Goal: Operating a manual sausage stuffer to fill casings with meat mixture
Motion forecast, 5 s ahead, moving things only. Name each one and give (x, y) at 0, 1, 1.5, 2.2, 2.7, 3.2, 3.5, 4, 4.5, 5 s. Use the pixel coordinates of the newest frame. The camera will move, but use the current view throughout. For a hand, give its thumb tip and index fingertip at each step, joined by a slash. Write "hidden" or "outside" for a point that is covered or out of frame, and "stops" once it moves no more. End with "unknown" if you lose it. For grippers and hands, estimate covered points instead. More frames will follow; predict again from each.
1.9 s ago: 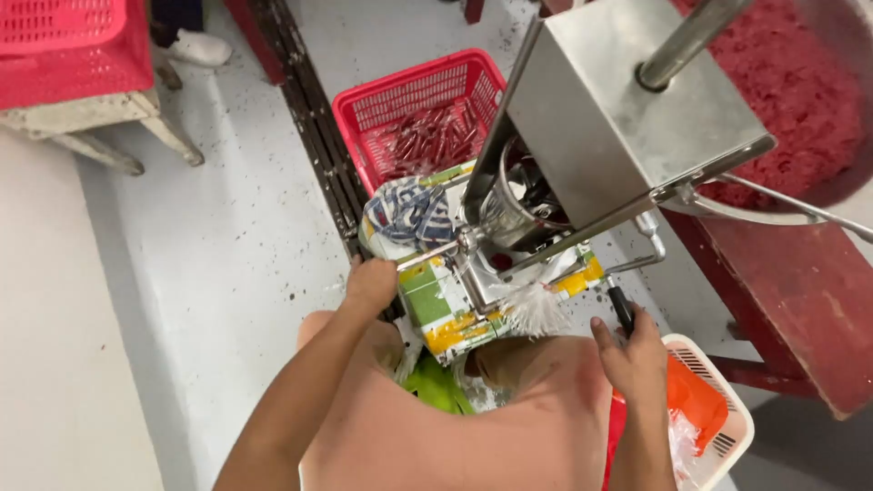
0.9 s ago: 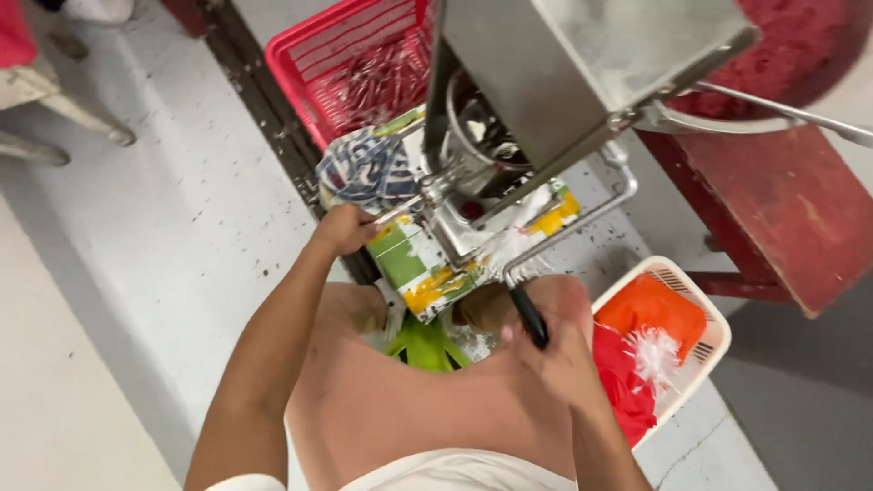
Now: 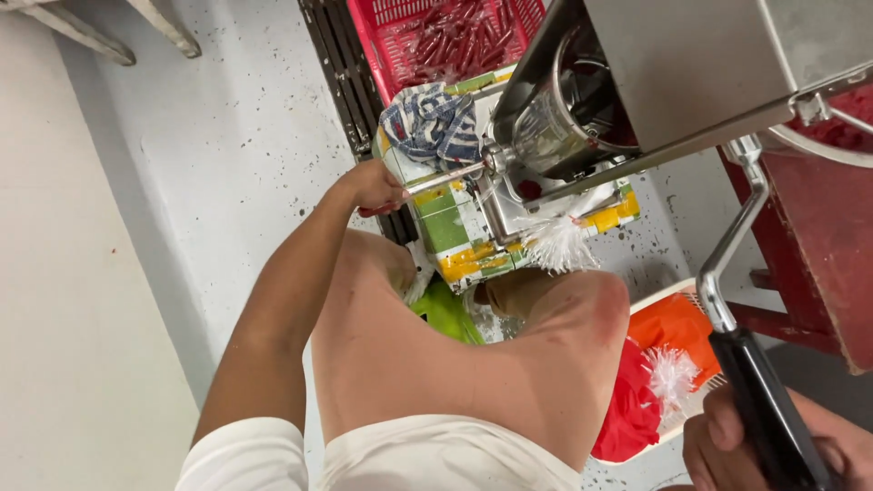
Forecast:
metal crank with black grip: (709, 286) (602, 231) (637, 219) stops
tied bundle of white plastic casings: (562, 235) (562, 235) (562, 235) (562, 235) (550, 201) (536, 267) (522, 272) (527, 281) (529, 284) (553, 281)
left hand: (410, 195)/(400, 207) (412, 194)/(407, 199) (374, 150)/(377, 158) (505, 268)/(498, 262) (548, 232)/(538, 202) (527, 272)/(531, 246) (497, 283)/(495, 280) (515, 283)/(513, 262) (499, 297)/(509, 286) (535, 303)/(513, 325)
right hand: (779, 406)/(724, 438) (591, 288)/(599, 283) (565, 307)/(564, 300) (563, 289)/(561, 289) (563, 291)/(561, 287) (530, 252)/(531, 259) (518, 255)/(511, 256) (531, 257)/(531, 259) (516, 260)/(519, 257) (559, 246)/(548, 261)

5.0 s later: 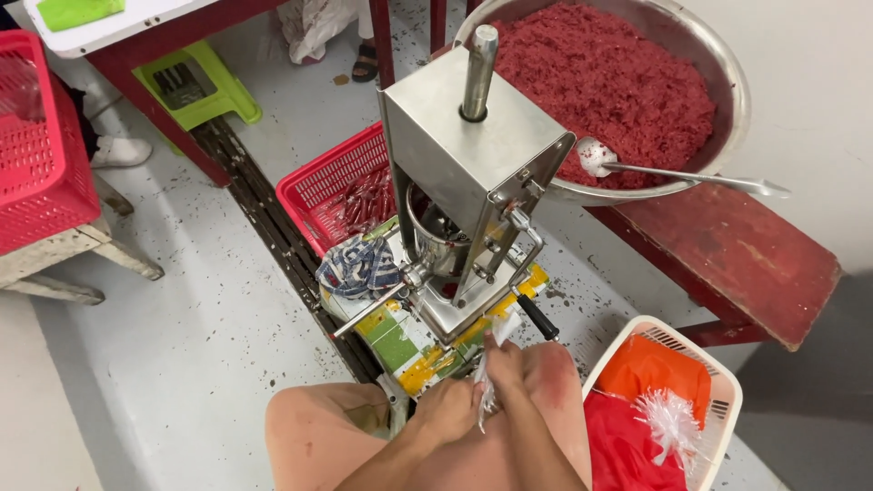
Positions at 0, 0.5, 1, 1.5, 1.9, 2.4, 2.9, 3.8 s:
tied bundle of white plastic casings: (491, 360) (489, 330) (469, 316) (454, 326) stops
thin bunch of translucent plastic casings: hidden (409, 425) (397, 403) (448, 369) (435, 396) (466, 385) (560, 396) (574, 366)
single clear sausage casing: hidden hidden hidden hidden (397, 371) (378, 392) (334, 359) (350, 328)
left hand: (484, 386)/(473, 413) (399, 464)/outside (386, 450)/(392, 453) (434, 423)/(425, 382) (395, 398)/(405, 363) (371, 362)/(367, 355) (329, 350)/(322, 345) (352, 335)/(346, 326)
right hand: (488, 329)/(490, 346) (488, 294)/(498, 305) (467, 314)/(499, 303) (430, 365)/(417, 365) (406, 389)/(400, 396) (454, 367)/(441, 370) (549, 372)/(538, 376) (554, 358)/(545, 356)

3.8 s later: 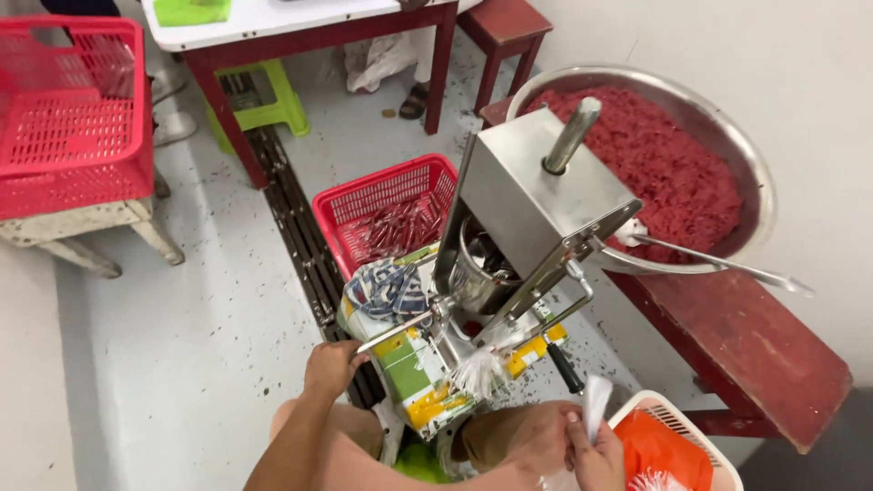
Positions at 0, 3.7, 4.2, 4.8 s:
metal crank with black grip: (546, 330) hidden hidden (510, 386)
thin bunch of translucent plastic casings: (589, 426) hidden hidden (533, 455)
single clear sausage casing: (366, 348) (386, 339) (383, 344) (376, 350)
left hand: (367, 355)/(361, 345) (387, 351)/(382, 345) (384, 353)/(379, 345) (361, 360)/(364, 349)

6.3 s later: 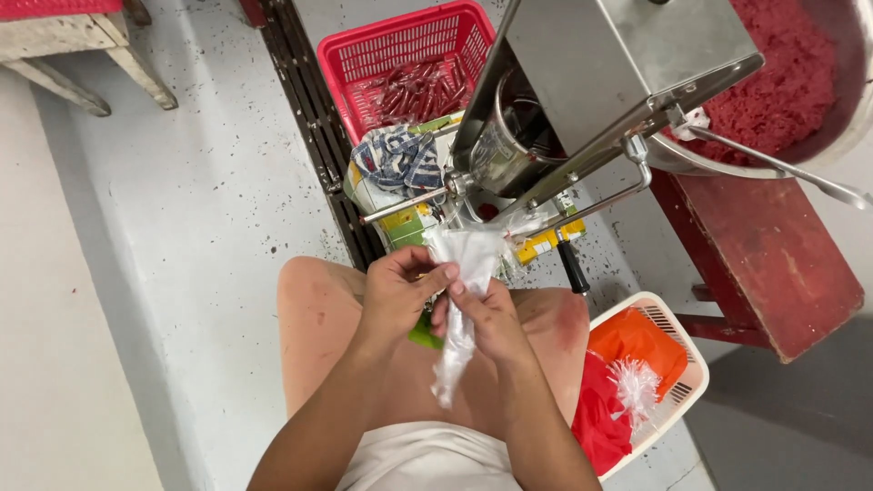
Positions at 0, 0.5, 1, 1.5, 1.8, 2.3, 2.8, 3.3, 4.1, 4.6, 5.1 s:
thin bunch of translucent plastic casings: (461, 297) (462, 287) (464, 284) (461, 286) (453, 292) (447, 301) (444, 310) (562, 334) (436, 296) (479, 306) (587, 332)
single clear sausage casing: hidden hidden hidden hidden hidden hidden (426, 278) (375, 264) (393, 267) (382, 270) (355, 230)
left hand: (459, 271)/(446, 275) (431, 252)/(426, 250) (442, 258)/(448, 266) (426, 256)/(417, 254) (434, 259)/(424, 253) (423, 262)/(416, 254) (422, 264)/(436, 248) (361, 235)/(362, 230) (402, 282)/(391, 240) (372, 244)/(370, 240) (351, 234)/(349, 228)
right hand: (451, 282)/(439, 305) (442, 284)/(436, 301) (447, 266)/(443, 272) (438, 271)/(434, 275) (444, 269)/(440, 275) (428, 289)/(439, 284) (446, 275)/(435, 300) (570, 290)/(553, 288) (409, 293)/(415, 299) (461, 287)/(461, 279) (589, 292)/(587, 290)

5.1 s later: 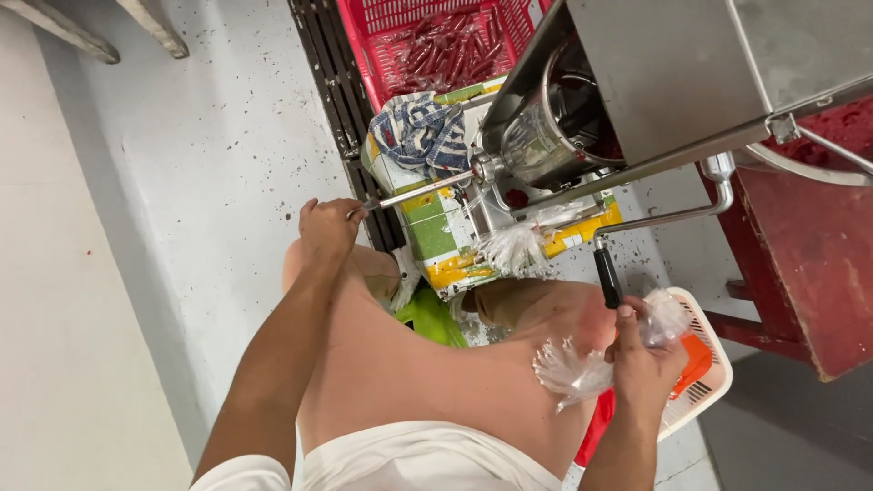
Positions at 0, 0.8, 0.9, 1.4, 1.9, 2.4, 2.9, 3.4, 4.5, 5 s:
metal crank with black grip: (602, 233) (595, 234) (593, 235) outside (816, 213) (773, 191) outside (569, 262) stops
thin bunch of translucent plastic casings: (617, 349) (598, 339) (596, 339) outside (835, 284) (787, 257) (704, 316) (593, 396) (482, 347) (476, 339)
single clear sausage casing: (371, 207) (376, 207) (377, 206) (395, 195) (449, 179) (420, 197) (399, 204) (435, 16) hidden hidden
left hand: (366, 211)/(365, 204) (377, 213)/(375, 201) (380, 213)/(377, 200) (459, 194)/(457, 188) (442, 190)/(440, 190) (423, 198)/(419, 197) (385, 212)/(390, 207) (441, 108)/(419, 45) (455, 290)/(467, 309) (429, 258)/(441, 248)
right hand: (624, 306)/(622, 302) (591, 299)/(607, 290) (590, 302)/(603, 295) (758, 423)/(782, 425) unknown

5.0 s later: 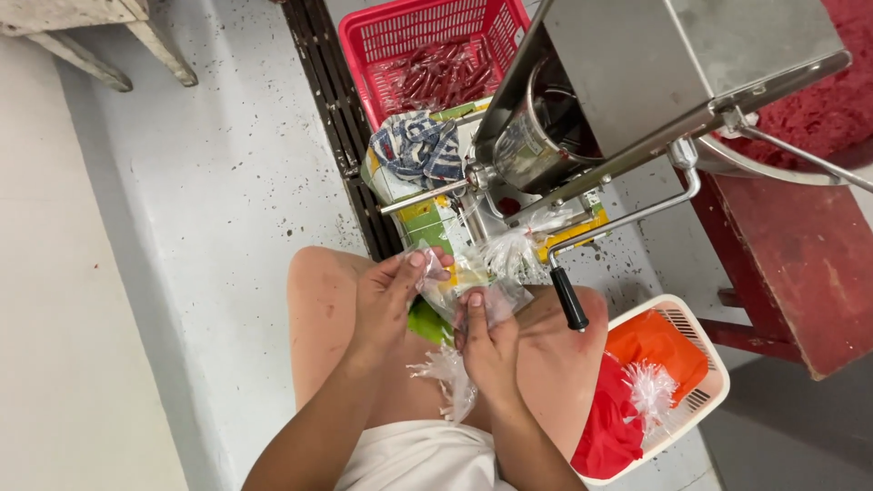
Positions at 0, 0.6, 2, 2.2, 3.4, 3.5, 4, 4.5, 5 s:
metal crank with black grip: (555, 251) (555, 251) (555, 251) (549, 251) (536, 254) (542, 258) outside (769, 176) (668, 208)
thin bunch of translucent plastic casings: (471, 334) (464, 340) (585, 352) (574, 352) (562, 341) (565, 351) outside (788, 236) (681, 259)
single clear sausage casing: (439, 273) (444, 283) (380, 216) (388, 215) (432, 198) (433, 191) (385, 222) (432, 204) (425, 197)
left hand: (424, 254)/(435, 246) (434, 280)/(443, 264) (387, 223)/(377, 212) (395, 224)/(381, 222) (431, 199)/(427, 204) (430, 201)/(425, 194) (435, 210)/(435, 216) (425, 211)/(416, 220) (421, 204)/(414, 217)
right hand: (478, 296)/(459, 305) (475, 298)/(461, 311) (601, 309)/(585, 303) (572, 318)/(554, 332) (535, 326)/(541, 353) (546, 348)/(540, 352) (864, 274)/outside (765, 228)/(779, 249) (657, 254)/(673, 278)

